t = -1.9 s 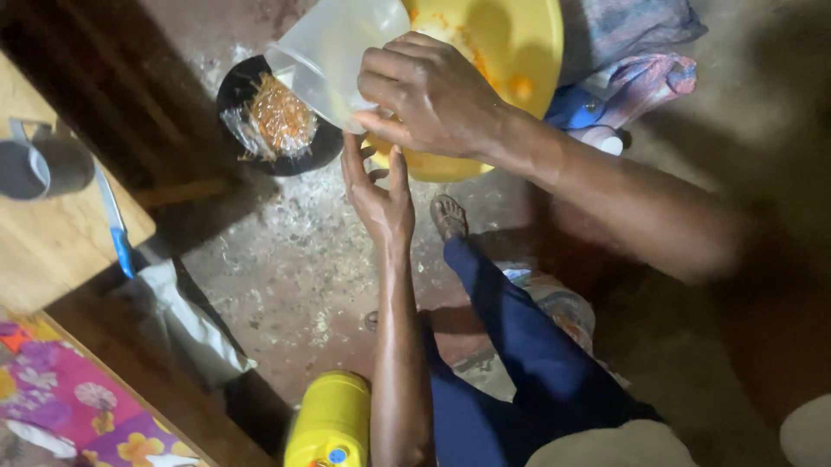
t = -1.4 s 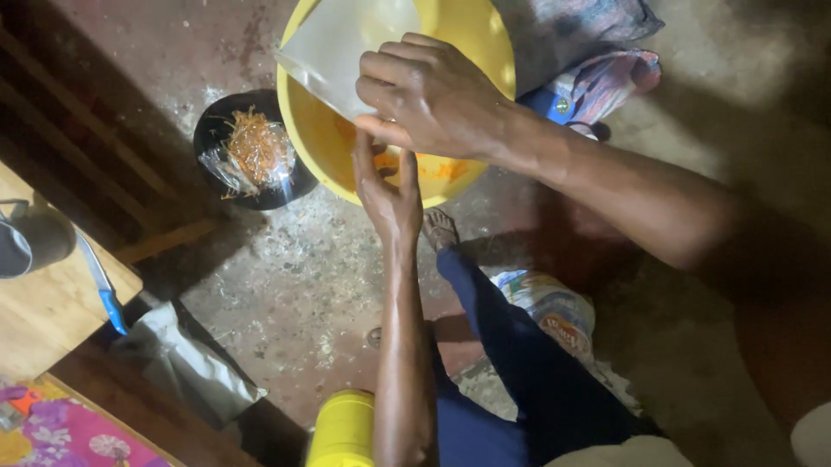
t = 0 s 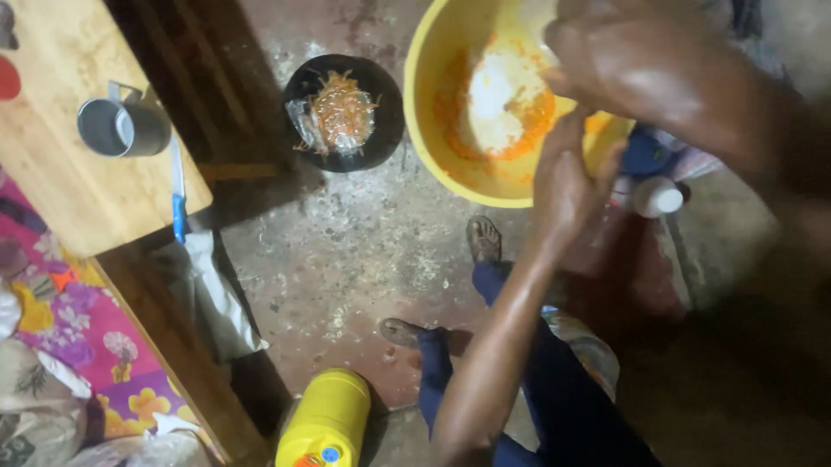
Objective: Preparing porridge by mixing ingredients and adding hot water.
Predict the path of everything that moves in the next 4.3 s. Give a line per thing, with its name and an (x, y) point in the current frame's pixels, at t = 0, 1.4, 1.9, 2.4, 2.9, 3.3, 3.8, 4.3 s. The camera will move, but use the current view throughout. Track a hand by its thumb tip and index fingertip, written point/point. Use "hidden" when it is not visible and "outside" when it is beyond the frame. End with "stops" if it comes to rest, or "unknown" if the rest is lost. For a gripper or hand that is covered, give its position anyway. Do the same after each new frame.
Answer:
clear plastic jug: (551, 29) (568, 69) (363, 49) (16, 192) (2, 184) stops
yellow plastic basin: (517, 91) (517, 91) (517, 91) (517, 91) (517, 91) (517, 91) (460, 79) (381, 206)
left hand: (620, 141)/(587, 100) (513, 148)/(500, 128) (381, 162)/(386, 159) (274, 254)/(275, 245) (304, 234)/(311, 236) (341, 185)/(340, 181) (432, 184)/(425, 182) (396, 301)/(392, 296)
right hand: (549, 86)/(561, 69) (581, 67)/(600, 44) (450, 58)/(461, 66) (90, 183)/(113, 188) (204, 176)/(224, 172) (434, 222)/(430, 223) (550, 176)/(552, 168) (471, 238)/(478, 229)

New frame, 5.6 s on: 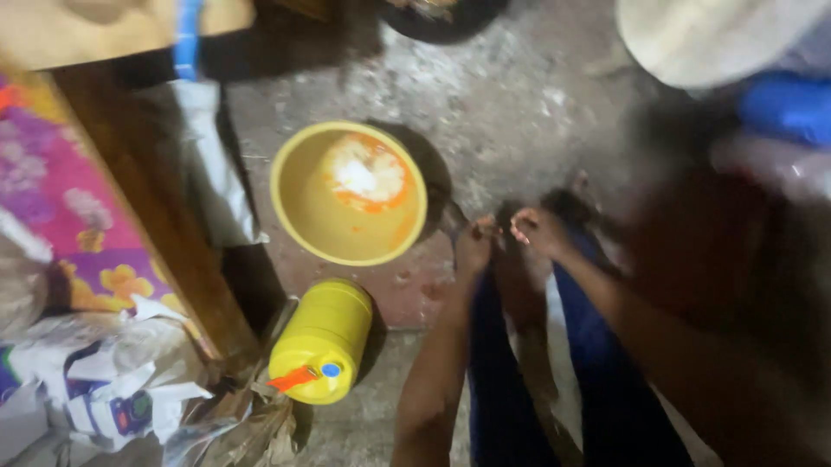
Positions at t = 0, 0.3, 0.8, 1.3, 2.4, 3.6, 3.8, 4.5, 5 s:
pink thermos flask: (779, 162) (779, 162) (779, 162) (758, 169) (529, 368) hidden hidden hidden outside
white thermos cap: (784, 187) (784, 187) (784, 187) (818, 186) (423, 411) hidden hidden hidden hidden
left hand: (492, 226)/(494, 227) (515, 247)/(511, 244) (578, 226)/(579, 218) (566, 226)/(555, 224) (448, 450)/(423, 387) unknown
right hand: (516, 221)/(515, 225) (558, 212)/(554, 215) (688, 188)/(681, 186) (720, 203)/(724, 193) (512, 251)/(509, 223) outside outside outside outside

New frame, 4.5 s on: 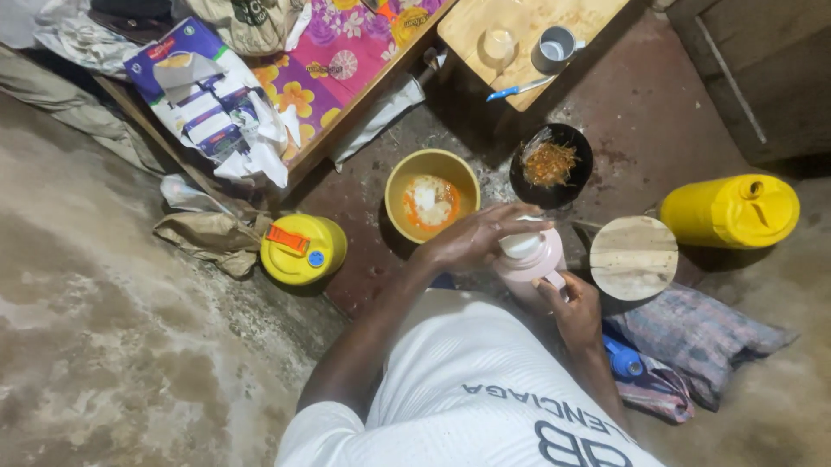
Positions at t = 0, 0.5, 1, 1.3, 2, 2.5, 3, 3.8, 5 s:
pink thermos flask: (532, 269) (531, 262) (526, 243) (529, 244) (541, 255) (556, 257) (559, 259) (573, 260) (601, 243)
white thermos cap: (521, 239) (509, 204) (457, 218) (477, 254) (491, 262) (501, 265) (502, 270) (505, 271) (516, 262)
left hand: (504, 270)/(551, 222) (513, 229)/(505, 178) (464, 235)/(453, 204) (493, 252)/(482, 233) (513, 261)/(512, 247) (520, 266)/(519, 249) (523, 268)/(530, 249) (527, 265)/(539, 247) (533, 248)/(552, 244)
right hand: (538, 283)/(537, 277) (536, 275)/(536, 268) (531, 251)/(533, 249) (526, 248)/(537, 247) (531, 248)/(552, 254) (539, 248)/(561, 255) (540, 252)/(567, 259) (553, 253)/(583, 261) (583, 239)/(616, 245)

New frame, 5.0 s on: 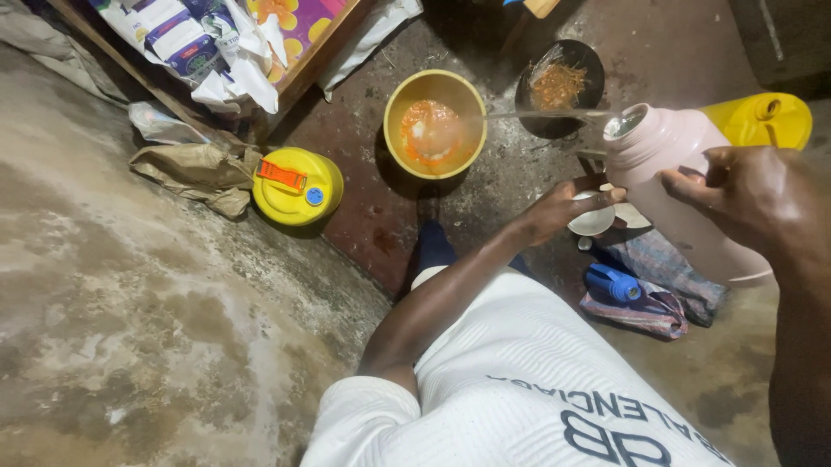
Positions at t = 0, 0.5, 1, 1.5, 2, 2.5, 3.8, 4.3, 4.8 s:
pink thermos flask: (688, 188) (683, 184) (693, 186) (700, 191) (702, 195) (695, 207) (711, 224) (726, 202) (726, 191)
white thermos cap: (591, 214) (588, 213) (594, 218) (594, 221) (599, 225) (591, 240) (615, 257) (630, 237) (633, 232)
left hand: (616, 198)/(625, 190) (611, 190)/(623, 183) (614, 193)/(627, 186) (616, 198)/(625, 188) (621, 202)/(628, 192) (613, 218)/(623, 209) (639, 233)/(651, 233) (658, 209)/(671, 200) (657, 199)/(674, 193)
right hand: (672, 185)/(706, 190) (656, 177)/(695, 179) (656, 178)/(693, 183) (657, 183)/(694, 189) (663, 187)/(700, 194) (654, 201)/(687, 203) (674, 211)/(707, 219) (692, 186)/(732, 193) (693, 174)/(729, 182)

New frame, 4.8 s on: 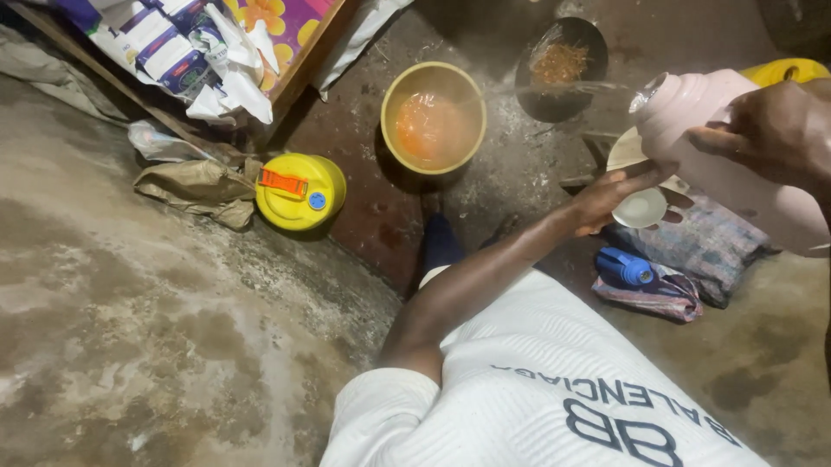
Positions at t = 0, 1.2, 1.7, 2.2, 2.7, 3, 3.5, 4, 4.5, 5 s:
pink thermos flask: (734, 156) (705, 157) (724, 139) (694, 107) (659, 70) (640, 81) (695, 140) (696, 135) (672, 138) (630, 193)
white thermos cap: (639, 206) (618, 227) (646, 218) (659, 204) (579, 172) (562, 164) (595, 191) (595, 190) (566, 191) (511, 157)
left hand: (660, 170)/(679, 163) (639, 191)/(657, 187) (664, 182)/(693, 175) (662, 161)/(706, 159) (566, 140)/(592, 130) (551, 131)/(580, 124) (583, 156)/(622, 152) (599, 151)/(624, 156) (582, 159)/(590, 158) (493, 120)/(524, 122)
right hand: (697, 141)/(736, 146) (657, 161)/(687, 155) (745, 134)/(769, 135) unknown

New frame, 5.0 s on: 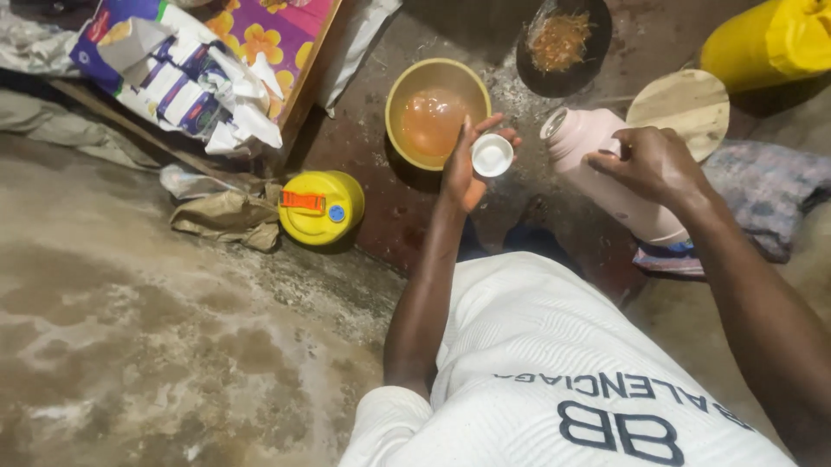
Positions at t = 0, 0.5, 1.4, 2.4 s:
pink thermos flask: (621, 175) (608, 190) (600, 192) (601, 193)
white thermos cap: (491, 154) (502, 143) (523, 148) (482, 160)
left hand: (464, 122)/(500, 117) (476, 110)/(510, 105) (539, 134)/(540, 120) (492, 173)/(484, 135)
right hand: (590, 163)/(613, 164) (573, 188)/(589, 184) (563, 191)/(580, 189) (581, 205)/(587, 201)

